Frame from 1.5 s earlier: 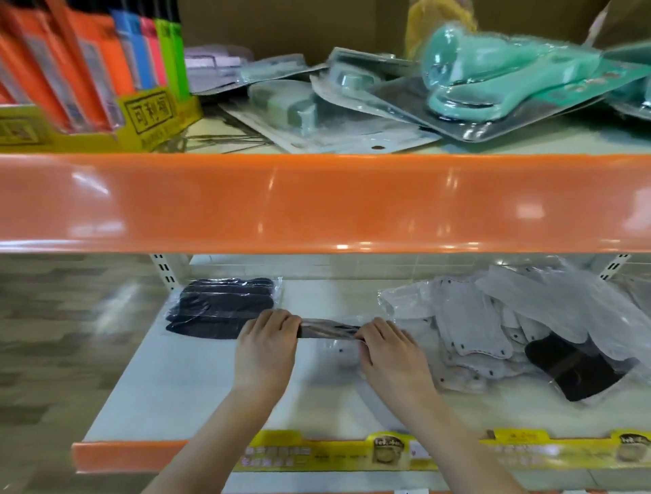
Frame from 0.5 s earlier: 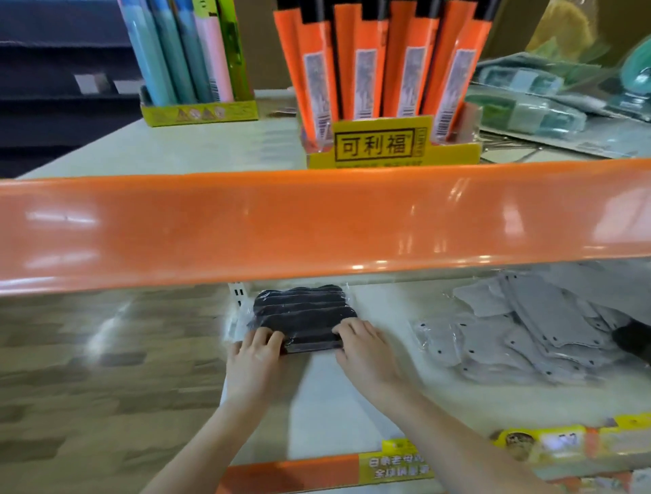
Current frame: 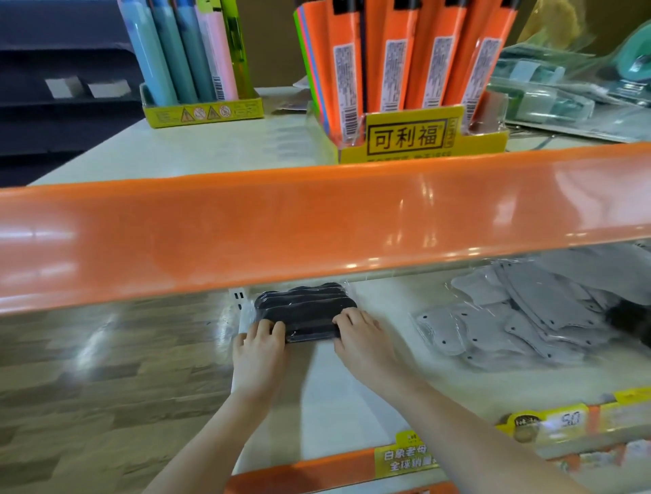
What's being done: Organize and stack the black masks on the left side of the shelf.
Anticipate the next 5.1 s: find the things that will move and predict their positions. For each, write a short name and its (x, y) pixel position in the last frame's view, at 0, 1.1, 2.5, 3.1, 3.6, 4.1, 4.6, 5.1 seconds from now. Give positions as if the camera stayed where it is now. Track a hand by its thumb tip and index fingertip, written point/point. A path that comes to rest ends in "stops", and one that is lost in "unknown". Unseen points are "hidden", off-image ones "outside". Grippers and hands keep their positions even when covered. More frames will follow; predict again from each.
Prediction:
black mask in clear wrapper: (308, 326) (336, 335) (336, 335) (336, 335) (336, 335) (336, 335) (336, 335) hidden
black mask in clear wrapper: (631, 320) (631, 320) (633, 326) (620, 322) (508, 319) (481, 322) (371, 302) (316, 332)
left hand: (267, 369)/(274, 352) (450, 348)/(457, 346) (586, 348)/(575, 338) (601, 306)/(603, 319) (474, 316)/(479, 301) (467, 326)/(455, 331) (328, 307)/(339, 304) (270, 352)/(281, 340)
right hand: (340, 348)/(339, 334) (473, 344)/(460, 330) (635, 354)/(637, 348) (622, 331)/(599, 318) (582, 357)/(579, 334) (544, 322)/(531, 320) (427, 317)/(415, 302) (365, 351)/(347, 340)

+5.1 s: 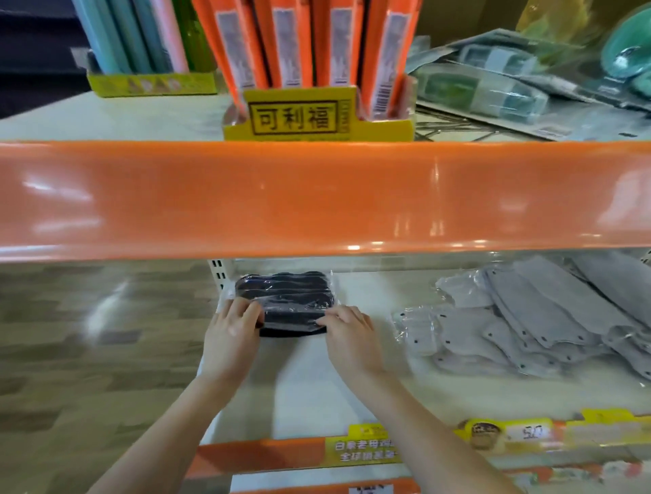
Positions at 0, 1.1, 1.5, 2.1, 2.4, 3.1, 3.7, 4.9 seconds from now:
black mask in clear wrapper: (291, 319) (287, 320) (261, 325) stops
black mask in clear wrapper: (529, 311) (529, 311) (529, 311) (529, 311) (529, 311) (517, 313) (538, 326) (418, 338)
left hand: (242, 333)/(252, 323) (263, 339)/(263, 310) (337, 331)/(344, 325) (499, 351)/(496, 343) (528, 357)/(525, 339) (519, 358)/(505, 344) (542, 335)/(517, 300) (394, 309)/(401, 307)
right hand: (335, 342)/(319, 329) (299, 322)/(308, 304) (365, 316)/(356, 310) (524, 349)/(511, 337) (542, 359)/(544, 328) (560, 353)/(549, 345) (589, 325)/(605, 319) (463, 331)/(452, 322)

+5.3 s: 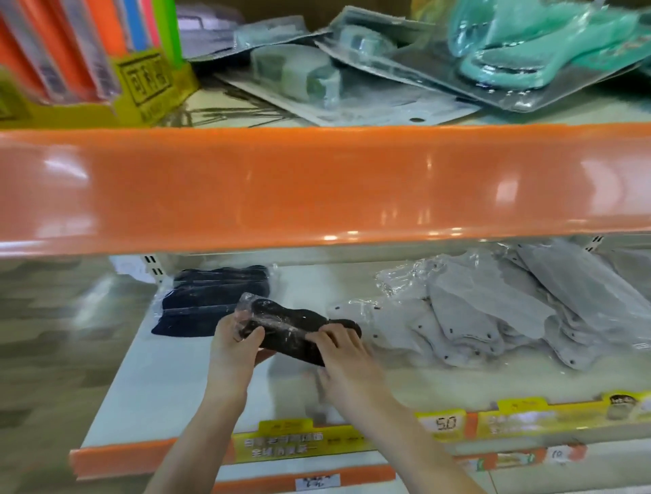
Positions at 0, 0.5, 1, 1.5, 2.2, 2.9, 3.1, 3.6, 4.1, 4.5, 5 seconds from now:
black mask in clear wrapper: (295, 331) (258, 320) (217, 314) (211, 328) (202, 333) stops
black mask in clear wrapper: (463, 320) (463, 320) (463, 320) (463, 320) (463, 320) (463, 320) (463, 320) (462, 322) (481, 319) (465, 326) (411, 331)
left hand: (258, 329)/(257, 316) (226, 335)/(230, 328) (165, 332)/(185, 317) (193, 354)/(194, 348) (272, 344)/(274, 335) (437, 352)/(436, 342) (443, 354)/(439, 340) (441, 352)/(443, 331) (447, 326)/(446, 292) (455, 369)/(435, 317) (392, 308)/(400, 308)
right hand: (319, 391)/(309, 346) (288, 333)/(273, 317) (245, 347)/(229, 329) (224, 333)/(236, 305) (298, 323)/(290, 310) (453, 354)/(462, 322) (454, 358)/(462, 331) (467, 348)/(457, 347) (535, 321)/(533, 318) (510, 315)/(499, 310) (464, 272)/(455, 258)

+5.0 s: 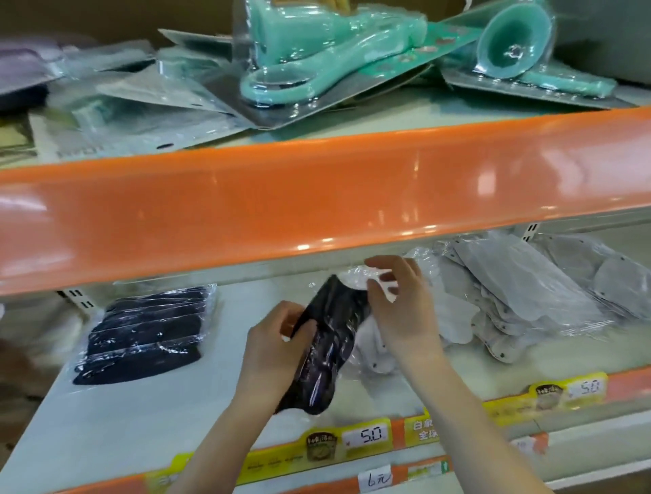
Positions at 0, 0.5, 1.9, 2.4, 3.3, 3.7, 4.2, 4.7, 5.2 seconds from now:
black mask in clear wrapper: (323, 344) (246, 329) (133, 357) (126, 354) (137, 365) stops
light gray wrapped mask: (446, 313) (446, 313) (446, 313) (446, 313) (446, 313) (446, 313) (446, 313) (409, 315) (384, 310)
left hand: (308, 321)/(311, 321) (233, 336)/(229, 323) (117, 396)/(115, 383) (107, 391)/(113, 370) (257, 337)/(257, 338) (340, 344)/(339, 342) (388, 350)/(377, 343) (390, 349)/(376, 334) (354, 308)/(352, 313)
right hand: (373, 279)/(362, 265) (297, 383)/(278, 347) (186, 381)/(178, 349) (145, 372)/(178, 354) (286, 342)/(285, 321) (383, 340)/(380, 320) (411, 340)/(419, 322) (427, 339)/(420, 335) (446, 299)/(442, 296)

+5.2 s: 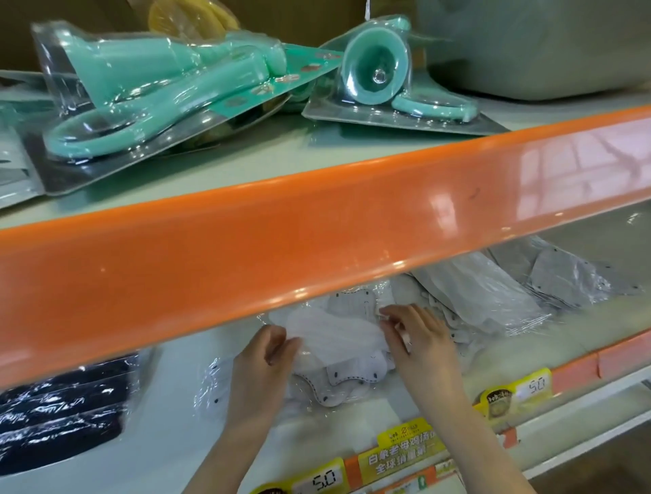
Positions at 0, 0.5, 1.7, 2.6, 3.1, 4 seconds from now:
black mask in clear wrapper: (358, 365) (350, 335) (289, 347) (153, 423) (72, 411) (64, 434)
light gray wrapped mask: (334, 334) (268, 317) (280, 326) stops
left hand: (296, 341)/(292, 348) (220, 342)/(219, 328) (267, 353)/(272, 340) (178, 429)/(184, 424) (35, 452)/(39, 431) (23, 488)/(22, 464)
right hand: (386, 319)/(384, 315) (336, 389)/(345, 351) (321, 325)/(330, 297) (228, 416)/(218, 402) (136, 409)/(107, 400) (123, 453)/(107, 427)

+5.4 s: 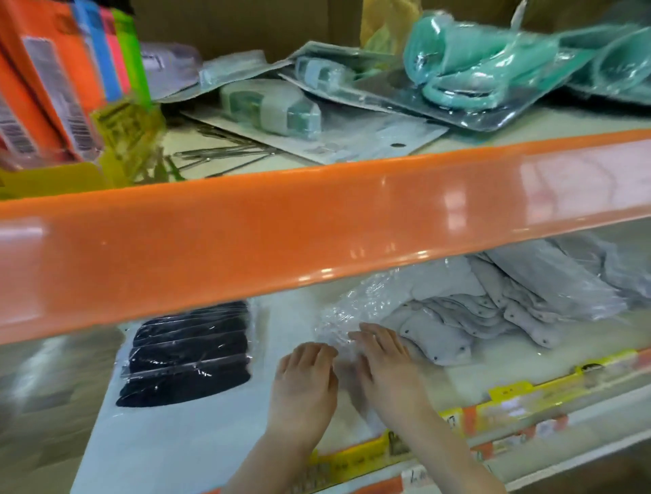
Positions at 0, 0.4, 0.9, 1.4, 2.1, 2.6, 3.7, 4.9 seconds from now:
black mask in clear wrapper: (432, 334) (432, 334) (432, 334) (437, 328) (429, 332) (389, 337) (214, 354) (184, 385)
left hand: (328, 373)/(337, 363) (407, 367)/(415, 348) (418, 365)/(418, 348) (417, 361)/(418, 346) (359, 316)/(369, 307) (316, 334)/(321, 329) (177, 371)/(181, 363) (160, 407)/(167, 397)
right hand: (360, 358)/(350, 340) (421, 376)/(426, 337) (434, 363)/(429, 344) (443, 359)/(433, 354) (461, 308)/(463, 311) (436, 315)/(426, 313) (265, 351)/(246, 346) (214, 399)/(218, 384)

